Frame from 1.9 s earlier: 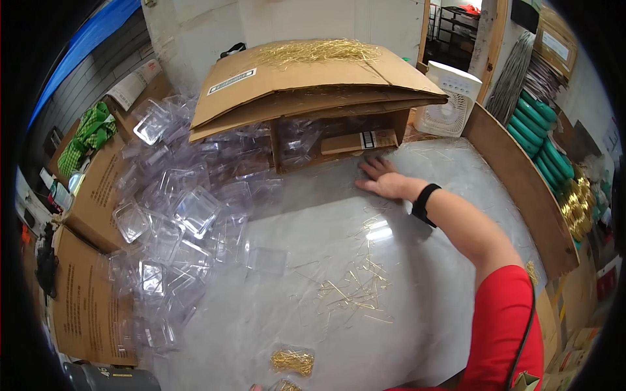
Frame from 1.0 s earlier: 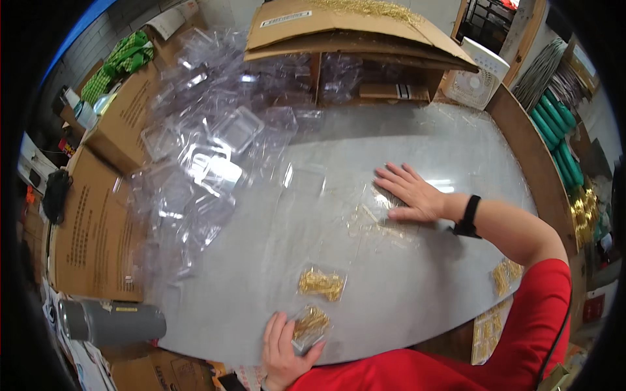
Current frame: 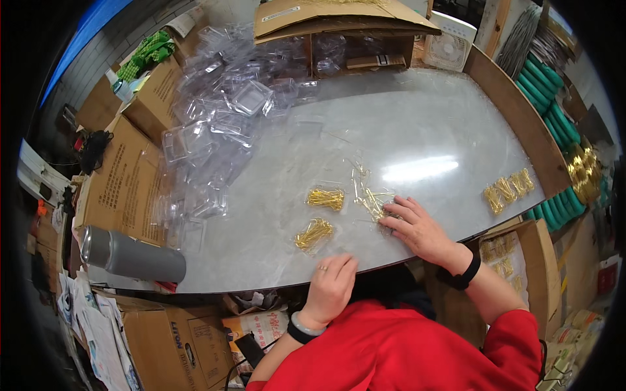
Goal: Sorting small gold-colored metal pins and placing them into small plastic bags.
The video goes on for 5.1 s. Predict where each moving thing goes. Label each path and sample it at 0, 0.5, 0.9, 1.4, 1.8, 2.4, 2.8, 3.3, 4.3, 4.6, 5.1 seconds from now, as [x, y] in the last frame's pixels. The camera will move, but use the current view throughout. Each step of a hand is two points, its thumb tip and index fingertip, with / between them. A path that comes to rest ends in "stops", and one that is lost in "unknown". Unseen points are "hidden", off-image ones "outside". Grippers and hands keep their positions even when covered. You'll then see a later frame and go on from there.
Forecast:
large bunch of loose gold pins: [373, 204] [376, 219] [376, 219] [378, 222] [378, 226] [374, 236] [383, 235] [373, 234] [370, 236] [369, 239] [385, 232]
left hand: [353, 271]/[355, 260] [377, 256]/[361, 226] [383, 256]/[366, 219] [383, 256]/[374, 218] [370, 258]/[359, 223] [374, 255]/[367, 220] [373, 252]/[374, 221] [370, 250]/[360, 216] [362, 251]/[358, 218] [366, 256]/[359, 222] [372, 246]/[375, 215]
right hand: [394, 237]/[383, 220] [400, 241]/[401, 226] [412, 245]/[409, 234] [405, 231]/[395, 219] [400, 231]/[407, 203] [389, 241]/[382, 229] [399, 221]/[405, 207] [389, 242]/[373, 216] [393, 242]/[384, 221] [388, 242]/[377, 221] [391, 240]/[391, 203]

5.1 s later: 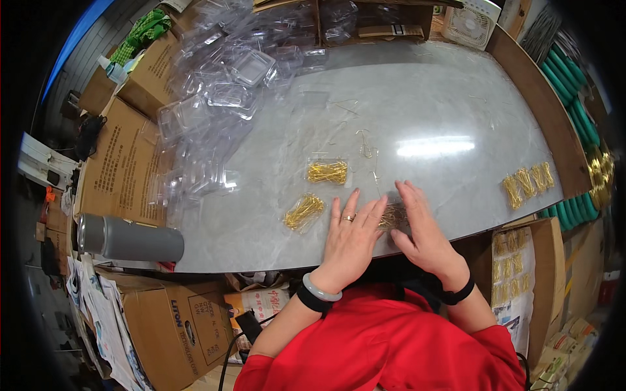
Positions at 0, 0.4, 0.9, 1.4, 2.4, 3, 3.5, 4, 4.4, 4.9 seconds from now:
large bunch of loose gold pins: [391, 216] [386, 219] [371, 223] [365, 226] [369, 230] [368, 233] [378, 231] [387, 224] [383, 222] [371, 224]
left hand: [376, 231]/[381, 197] [374, 236]/[377, 204] [370, 240]/[363, 193] [352, 245]/[344, 216] [356, 238]/[360, 219] [349, 240]/[352, 219] [377, 252]/[373, 211] [378, 240]/[380, 208] [375, 238]/[377, 208] [368, 239]/[364, 195]
right hand: [397, 227]/[399, 186] [395, 232]/[396, 193] [379, 239]/[374, 201] [384, 237]/[382, 218] [378, 240]/[371, 212] [382, 244]/[374, 220] [388, 241]/[380, 216] [395, 240]/[385, 197] [398, 231]/[396, 198] [372, 236]/[374, 201]

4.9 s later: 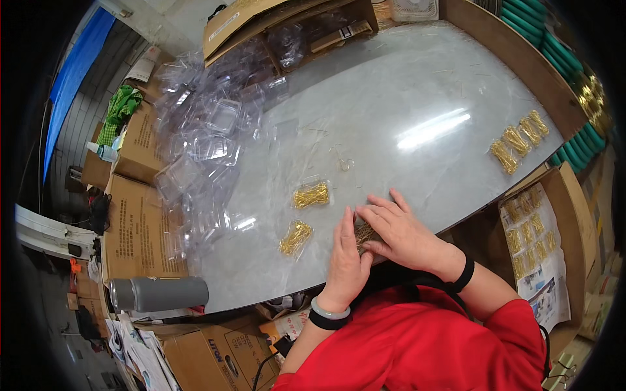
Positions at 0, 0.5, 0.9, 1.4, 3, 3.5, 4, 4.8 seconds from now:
large bunch of loose gold pins: [365, 233] [358, 244] [357, 237] [359, 231] [379, 229] [388, 226] [379, 229] [378, 229]
left hand: [369, 247]/[349, 207] [354, 261]/[338, 242] [347, 253]/[341, 247] [352, 252]/[349, 238] [377, 246]/[367, 217] [380, 236]/[375, 212] [371, 248]/[366, 216] [372, 245]/[364, 213]
right hand: [370, 243]/[361, 211] [372, 251]/[361, 231] [382, 244]/[372, 235] [378, 240]/[371, 228] [390, 255]/[386, 239] [406, 235]/[399, 203] [397, 240]/[381, 199] [391, 219]/[376, 207]

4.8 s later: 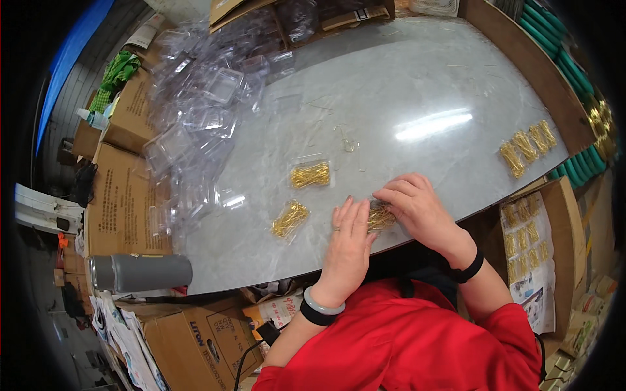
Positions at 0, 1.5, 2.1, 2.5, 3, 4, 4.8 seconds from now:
small clear plastic tray of gold pins: [290, 219] [290, 219] [291, 217] [304, 246] [350, 276] [338, 236] [340, 228]
large bunch of loose gold pins: [379, 217] [364, 223] [359, 224] [362, 224] [351, 273] hidden hidden
left hand: [370, 234]/[366, 199] [362, 234]/[351, 196] [270, 235]/[273, 243] [281, 260]/[289, 263] [336, 273]/[343, 274] [335, 247]/[320, 224] [343, 243]/[325, 219]
right hand: [393, 208]/[379, 194] [383, 234]/[368, 212] [386, 227]/[368, 211] [390, 227]/[372, 210] [375, 275]/[357, 260] [348, 241]/[338, 217] [354, 242]/[344, 200]

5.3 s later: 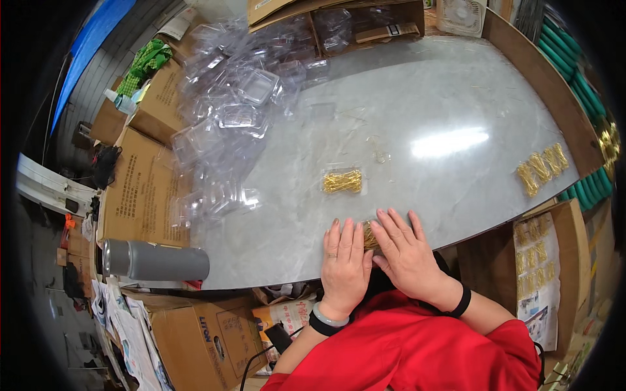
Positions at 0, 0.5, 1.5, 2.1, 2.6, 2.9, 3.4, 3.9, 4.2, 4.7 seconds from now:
small clear plastic tray of gold pins: [369, 236] [365, 240] [388, 223] [389, 222] [379, 225] [341, 230] [325, 220] stops
small bunch of loose gold pins: [379, 152] [379, 152] [379, 152] [379, 152] [379, 152] [378, 152] [396, 210] [397, 242] [399, 233] [388, 233]
left hand: [369, 252]/[359, 225] [332, 276]/[334, 219] [387, 240]/[374, 207] [378, 245]/[375, 214] [377, 246]/[372, 219] [342, 252]/[333, 220] [378, 269]/[373, 249] [392, 246]/[384, 220] [391, 241]/[392, 223] [382, 246]/[386, 229]
right hand: [376, 260]/[373, 224] [359, 254]/[358, 220] [398, 237]/[393, 206] [391, 240]/[395, 195] [382, 121]/[363, 114] [375, 142]/[348, 134] [426, 223]/[399, 204] [416, 241]/[411, 214] [408, 235]/[408, 222] [403, 244]/[390, 216]

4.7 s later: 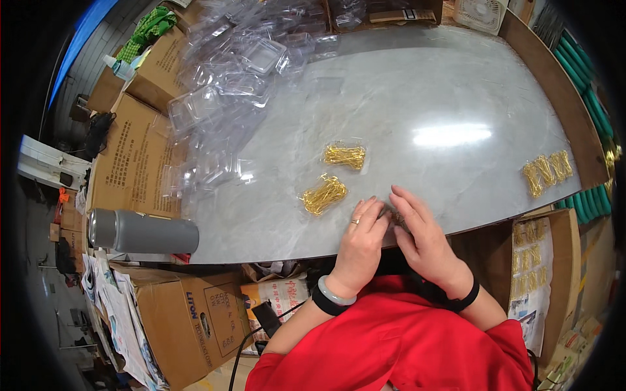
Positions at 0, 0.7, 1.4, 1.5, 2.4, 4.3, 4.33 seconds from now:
small clear plastic tray of gold pins: [324, 195] [324, 195] [324, 195] [324, 195] [361, 222] [519, 185] [520, 186]
small bunch of loose gold pins: [389, 215] [387, 238] [374, 240] [375, 234] hidden hidden hidden
left hand: [380, 228]/[386, 211] [377, 239]/[380, 232] [323, 228]/[319, 213] [316, 212]/[300, 191] [361, 241]/[348, 198] [357, 234]/[340, 195] [354, 233]/[338, 194]
right hand: [402, 228]/[392, 197] [397, 250]/[393, 236] [397, 248]/[393, 243] [398, 240]/[396, 238] [384, 231]/[385, 203] [506, 196]/[525, 179] [507, 196]/[526, 179]

